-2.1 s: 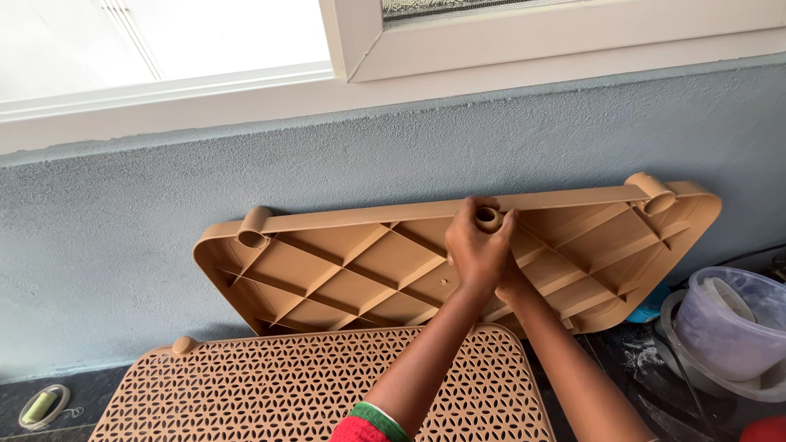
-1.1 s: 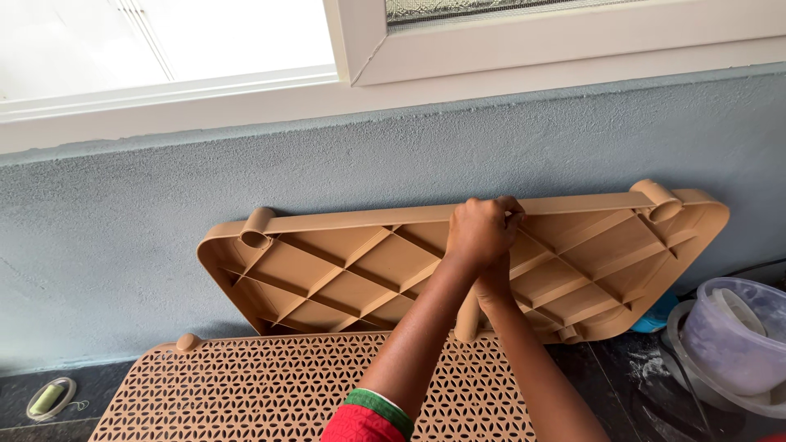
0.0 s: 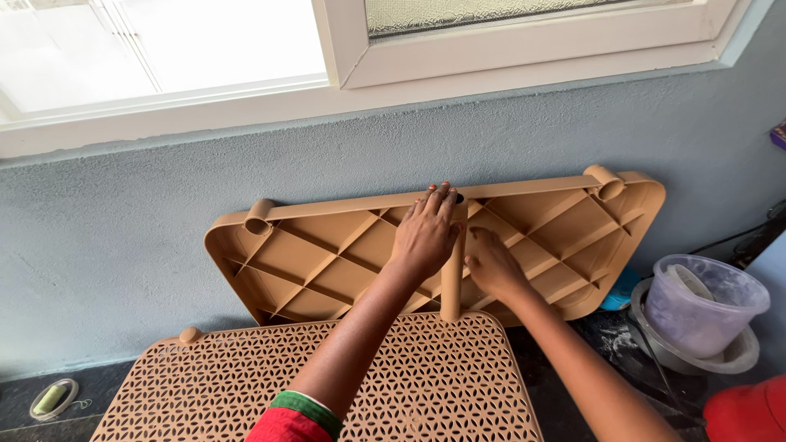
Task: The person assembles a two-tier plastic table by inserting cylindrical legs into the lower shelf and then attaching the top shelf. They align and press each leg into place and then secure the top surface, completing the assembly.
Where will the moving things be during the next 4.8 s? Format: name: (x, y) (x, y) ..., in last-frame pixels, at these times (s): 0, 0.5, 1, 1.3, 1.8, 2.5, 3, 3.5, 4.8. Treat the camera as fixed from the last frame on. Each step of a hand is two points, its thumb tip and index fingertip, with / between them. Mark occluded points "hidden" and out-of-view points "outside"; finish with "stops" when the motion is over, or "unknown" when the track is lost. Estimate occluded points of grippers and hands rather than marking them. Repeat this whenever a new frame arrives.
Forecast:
left hand: (456, 226)/(450, 187) (468, 235)/(460, 191) (499, 246)/(493, 199) (526, 252)/(517, 201) (560, 246)/(556, 194) (599, 274)/(601, 212) (663, 325)/(678, 253) (750, 381)/(771, 300) outside
right hand: (466, 255)/(474, 226) (477, 253)/(490, 215) (500, 261)/(524, 218) (523, 261)/(551, 217) (577, 267)/(611, 213) (621, 298)/(679, 244) (672, 335)/(737, 291) (759, 389)/outside outside

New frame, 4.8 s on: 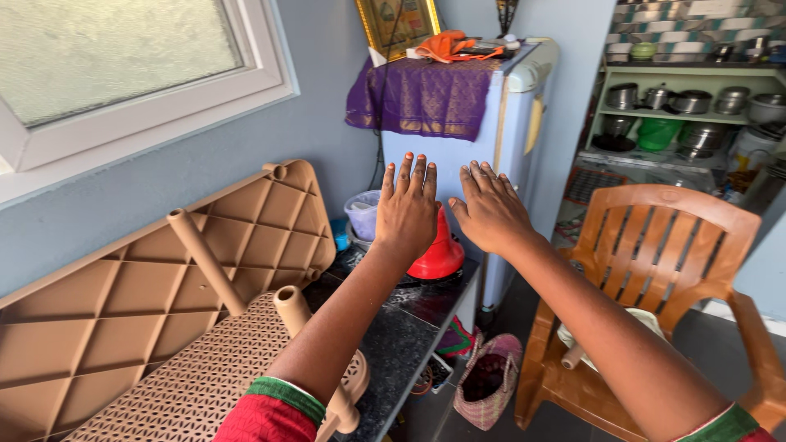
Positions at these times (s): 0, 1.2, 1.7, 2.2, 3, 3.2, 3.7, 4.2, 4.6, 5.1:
left hand: (438, 203)/(429, 164) (547, 239)/(544, 198) (569, 245)/(570, 202) (598, 243)/(596, 201) (615, 254)/(614, 226) (610, 261)/(608, 235) (591, 288)/(594, 263) (577, 331)/(578, 307) (570, 360)/(563, 336) (558, 378)/(552, 354)
right hand: (453, 200)/(467, 169) (565, 238)/(579, 202) (590, 247)/(607, 211) (615, 244)/(630, 214) (618, 255)/(629, 234) (612, 257)/(618, 235) (599, 283)/(601, 263) (597, 329)/(586, 307) (583, 350)/(571, 332) (573, 357)/(564, 343)

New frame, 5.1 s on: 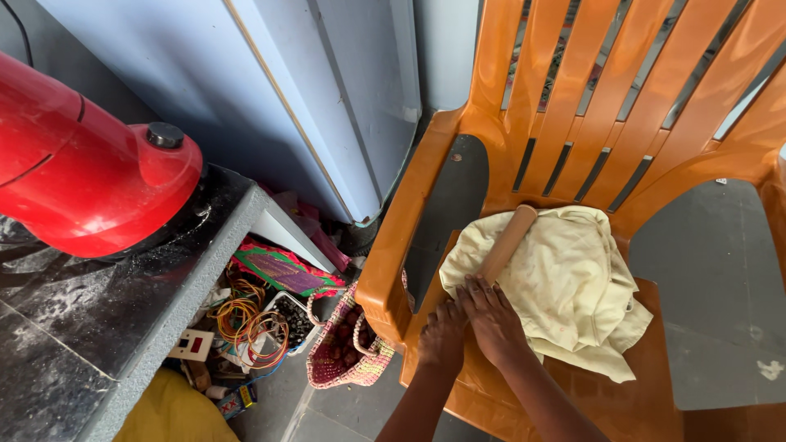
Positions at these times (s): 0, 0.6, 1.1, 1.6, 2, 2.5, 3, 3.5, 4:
tan plastic tube leg: (497, 258) (490, 264) (480, 235) (565, 422) hidden hidden hidden hidden hidden
left hand: (455, 340)/(447, 302) (492, 290)/(479, 260) (513, 203)/(475, 157) (612, 164)/(527, 44) unknown
right hand: (476, 310)/(463, 286) (491, 283)/(485, 247) (483, 248)/(503, 204) (514, 238)/(550, 180) (448, 341)/(565, 222) unknown

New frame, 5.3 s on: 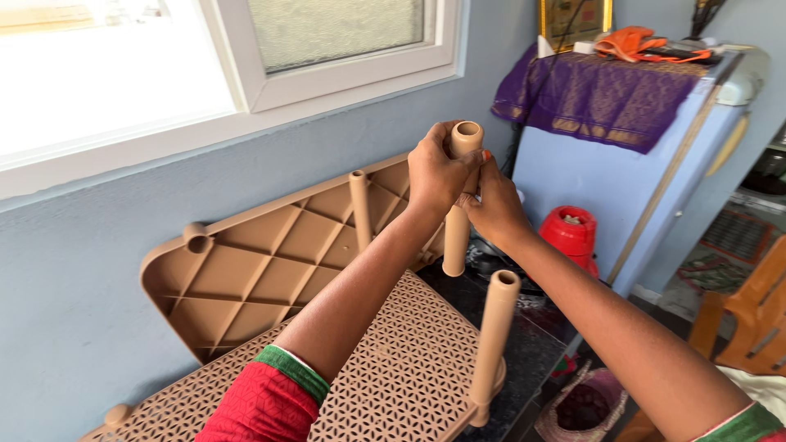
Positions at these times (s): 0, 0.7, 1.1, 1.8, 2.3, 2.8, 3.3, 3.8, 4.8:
tan plastic tube leg: (459, 200) (364, 212) (320, 226) (253, 236) (204, 255) (129, 287) (75, 335) (82, 345) (100, 337)
left hand: (484, 152)/(462, 129) (374, 161)/(356, 140) (329, 175)/(311, 155) (254, 187)/(233, 170) (203, 201)/(178, 187) (143, 230)/(120, 215) (71, 285)/(48, 268) (82, 299)/(60, 284) (94, 273)/(80, 286)
right hand: (455, 195)/(471, 163) (356, 205)/(371, 169) (312, 219)/(327, 181) (243, 232)/(254, 199) (195, 249)/(203, 215) (125, 274)/(136, 248) (87, 319)/(96, 297) (97, 328)/(104, 313) (122, 329)/(126, 313)

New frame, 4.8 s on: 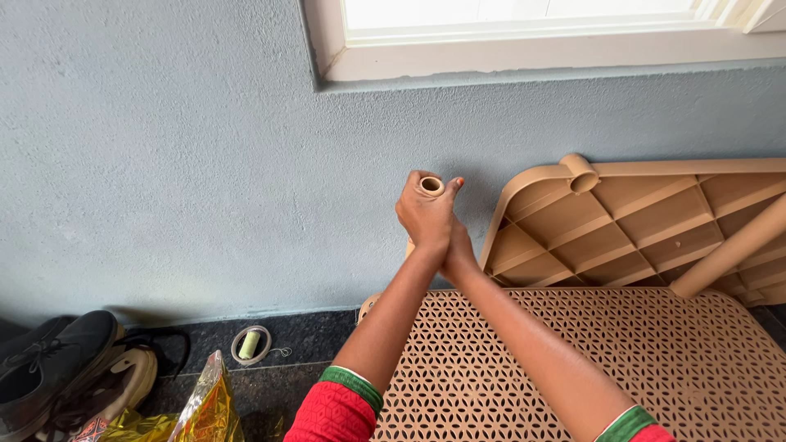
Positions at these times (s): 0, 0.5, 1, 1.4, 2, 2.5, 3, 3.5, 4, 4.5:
left hand: (459, 180)/(438, 188) (461, 197)/(446, 195) (461, 195)/(443, 199) (463, 207)/(453, 199) (464, 209)/(455, 204) (462, 211)/(452, 203) (456, 209)/(445, 204) (457, 190)/(437, 183) (458, 184)/(458, 178) (455, 188)/(441, 187)
right hand: (425, 235)/(430, 219) (405, 238)/(412, 214) (410, 245)/(418, 223) (412, 235)/(420, 224) (415, 239)/(426, 234) (415, 244)/(420, 238) (410, 251)/(420, 237) (407, 230)/(410, 218) (408, 212)/(417, 203) (404, 223)/(414, 210)

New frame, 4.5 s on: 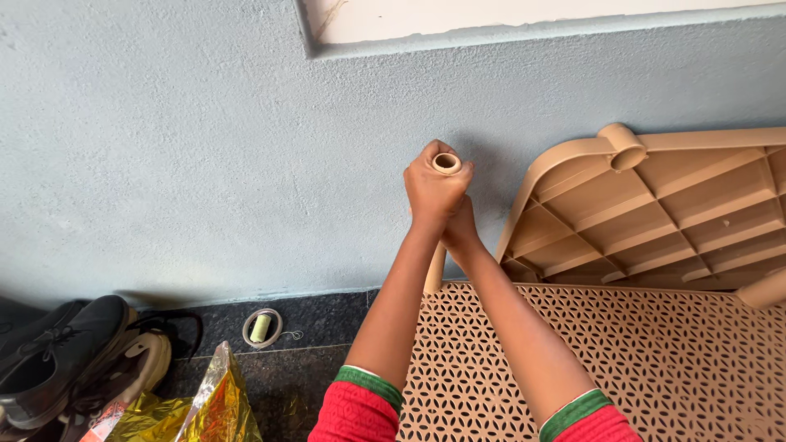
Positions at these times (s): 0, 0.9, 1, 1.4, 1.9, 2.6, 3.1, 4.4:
tan plastic tube leg: (764, 290) (764, 290) (764, 290) (764, 290) (764, 290) (764, 290) (764, 290) outside
tan plastic tube leg: (440, 225) (443, 219) (441, 218) (436, 220) (441, 220) (500, 249) (611, 303) (611, 303)
perforated tan plastic shelf: (596, 374) (585, 383) (583, 382) (579, 385) (580, 384) (614, 409) (614, 423) (614, 395)
left hand: (471, 164)/(455, 163) (473, 164)/(462, 162) (472, 164)/(461, 162) (467, 167)/(456, 164) (465, 160)/(447, 157) (455, 158)/(431, 158) (442, 160)/(453, 153) outside
right hand: (414, 204)/(424, 189) (419, 199)/(429, 194) (419, 199)/(429, 193) (417, 200)/(430, 192) (413, 199)/(426, 189) (563, 227)/(575, 208) (745, 233)/(777, 209) outside

